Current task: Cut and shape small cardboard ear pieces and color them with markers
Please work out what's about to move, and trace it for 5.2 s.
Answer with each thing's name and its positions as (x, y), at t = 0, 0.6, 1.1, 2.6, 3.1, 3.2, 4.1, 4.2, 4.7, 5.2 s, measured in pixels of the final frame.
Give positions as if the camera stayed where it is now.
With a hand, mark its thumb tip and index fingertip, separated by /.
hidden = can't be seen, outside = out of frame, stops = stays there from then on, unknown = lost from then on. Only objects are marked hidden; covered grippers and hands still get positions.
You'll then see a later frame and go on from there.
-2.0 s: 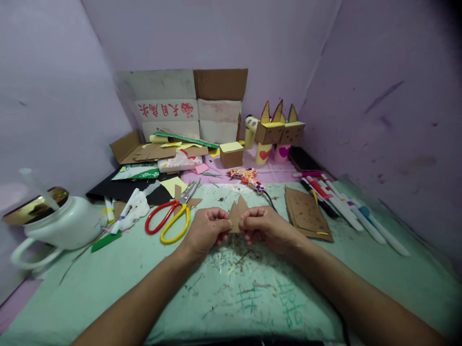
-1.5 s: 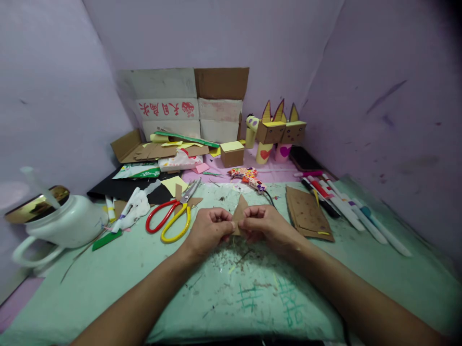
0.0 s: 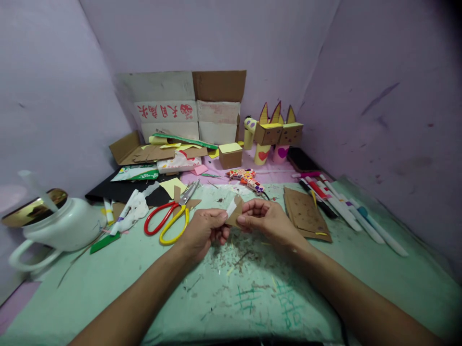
left hand: (233, 214)/(232, 227) (238, 219)/(235, 232) (240, 217)/(238, 220) (228, 211)/(224, 226) (229, 212)/(227, 223) (230, 212)/(229, 221) (232, 212)/(227, 221) (232, 212)/(227, 221) (225, 209)/(222, 218) (229, 214)/(225, 221)
right hand: (235, 219)/(243, 213) (234, 220)/(244, 217) (232, 217)/(242, 218) (233, 209)/(239, 212) (234, 213)/(237, 211) (235, 214)/(238, 211) (239, 211)/(240, 212) (237, 214)/(242, 212) (239, 201)/(245, 213) (235, 222)/(226, 213)

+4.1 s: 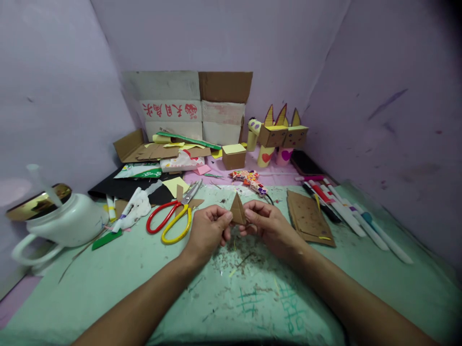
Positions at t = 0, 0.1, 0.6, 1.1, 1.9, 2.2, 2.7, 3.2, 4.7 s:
blue-faced cardboard ear triangle: (238, 209) (237, 209) (249, 209) (238, 207) (232, 205) (234, 205) (235, 207) (233, 209) (239, 211)
left hand: (236, 213)/(231, 221) (236, 213)/(230, 222) (229, 210)/(225, 218) (232, 215)/(228, 222) (230, 212)/(226, 219) (234, 214)/(228, 222) (236, 217)/(230, 223) (234, 219)/(228, 226) (237, 225)/(231, 229)
right hand: (243, 211)/(244, 213) (242, 215)/(246, 213) (244, 202)/(249, 215) (239, 223)/(230, 214) (239, 217)/(237, 212) (234, 223)/(239, 214) (237, 225)/(243, 218) (236, 219)/(239, 218) (239, 223)/(248, 221)

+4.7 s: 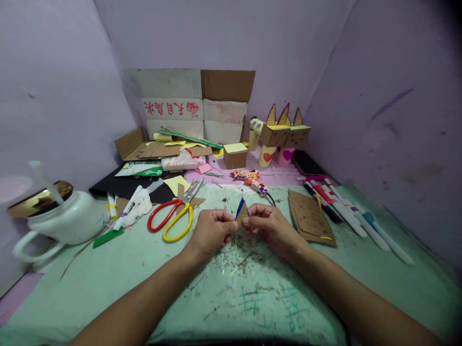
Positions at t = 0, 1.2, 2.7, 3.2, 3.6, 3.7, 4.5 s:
scissors with red and yellow handles: (180, 208) (180, 208) (189, 205) (229, 225) (229, 224) (229, 225) (206, 207)
small plain cardboard ear triangle: (243, 214) (245, 218) (274, 196) (270, 199) (268, 199) (269, 199) (265, 200)
blue-faced cardboard ear triangle: (241, 210) (243, 212) (277, 190) (273, 194) (271, 194) (271, 194) (267, 194)
left hand: (239, 224)/(233, 228) (240, 224)/(238, 229) (202, 196)/(197, 191) (221, 235)/(233, 205) (222, 231)/(233, 205) (222, 229)/(233, 207) (205, 213)/(209, 199)
right hand: (241, 222)/(250, 220) (244, 220)/(246, 221) (274, 195)/(272, 198) (270, 200)/(271, 206) (267, 203)/(270, 209) (266, 203)/(270, 209) (266, 198)/(268, 198)

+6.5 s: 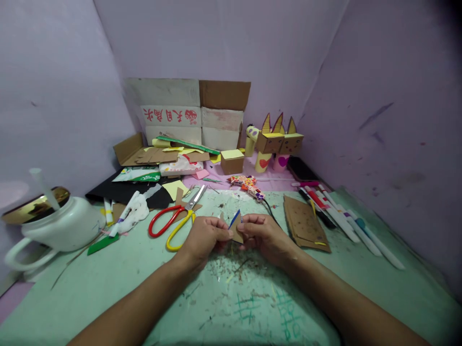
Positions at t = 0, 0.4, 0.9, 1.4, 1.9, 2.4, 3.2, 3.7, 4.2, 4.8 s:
small plain cardboard ear triangle: (238, 232) (238, 230) (238, 231) (238, 231) (238, 232) (239, 230) (237, 235) (237, 237) (239, 242) (238, 235)
blue-faced cardboard ear triangle: (235, 225) (238, 226) (240, 228) (240, 228) (239, 230) (241, 227) (237, 232) (237, 234) (238, 239) (238, 232)
left hand: (236, 233)/(229, 235) (235, 235)/(231, 236) (235, 234)/(231, 237) (237, 235)/(231, 241) (234, 231)/(232, 237) (238, 237)/(232, 237) (236, 235)/(233, 237) (236, 237)/(232, 239) stops

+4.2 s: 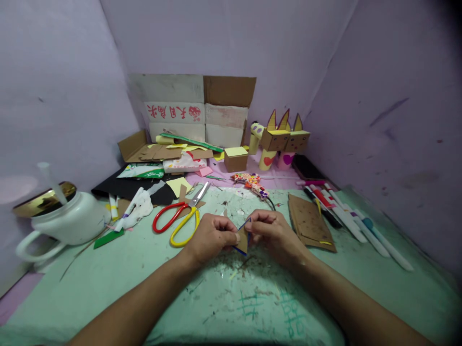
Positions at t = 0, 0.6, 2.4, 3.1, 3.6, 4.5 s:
scissors with red and yellow handles: (186, 210) (186, 210) hidden (228, 234) (228, 236) (181, 211)
small plain cardboard ear triangle: (243, 239) (242, 233) (255, 221) (256, 222) (256, 221) (243, 234)
blue-faced cardboard ear triangle: (242, 236) (242, 230) (257, 217) (258, 219) (257, 217) (242, 229)
right hand: (243, 227)/(247, 230) (242, 226)/(246, 226) (260, 214)/(258, 219) (260, 215)/(259, 218) (260, 212)/(261, 213) (243, 228)/(246, 230)

